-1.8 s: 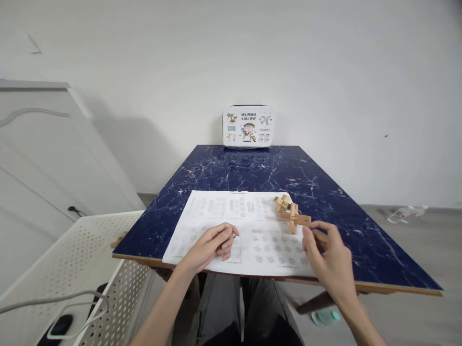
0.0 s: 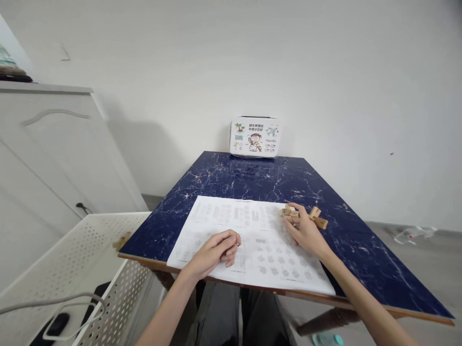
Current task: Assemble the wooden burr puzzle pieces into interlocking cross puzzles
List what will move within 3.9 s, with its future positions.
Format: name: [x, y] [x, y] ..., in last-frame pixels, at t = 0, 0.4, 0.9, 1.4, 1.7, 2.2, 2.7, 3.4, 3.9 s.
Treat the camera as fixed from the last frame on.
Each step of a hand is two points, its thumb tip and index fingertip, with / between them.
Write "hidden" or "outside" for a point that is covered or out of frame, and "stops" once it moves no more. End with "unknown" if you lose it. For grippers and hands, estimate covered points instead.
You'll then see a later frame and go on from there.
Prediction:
small wooden burr puzzle: [289, 213] [276, 211] [246, 219] [244, 218] [242, 220] [243, 222] [242, 220] [245, 219] [246, 221]
left hand: [237, 238]/[239, 247] [237, 238]/[239, 247] [239, 217]/[237, 214] [243, 214]/[248, 218] [249, 230]/[244, 212] [249, 235]/[244, 213] [248, 230]/[244, 212] [248, 230]/[246, 210] [248, 235]/[248, 210]
right hand: [282, 219]/[287, 207] [273, 216]/[274, 217] [254, 216]/[253, 223] [252, 219]/[248, 213] [250, 222]/[247, 218] [251, 224]/[249, 223] [252, 222]/[250, 218] [249, 227]/[250, 230] [250, 229]/[251, 238]

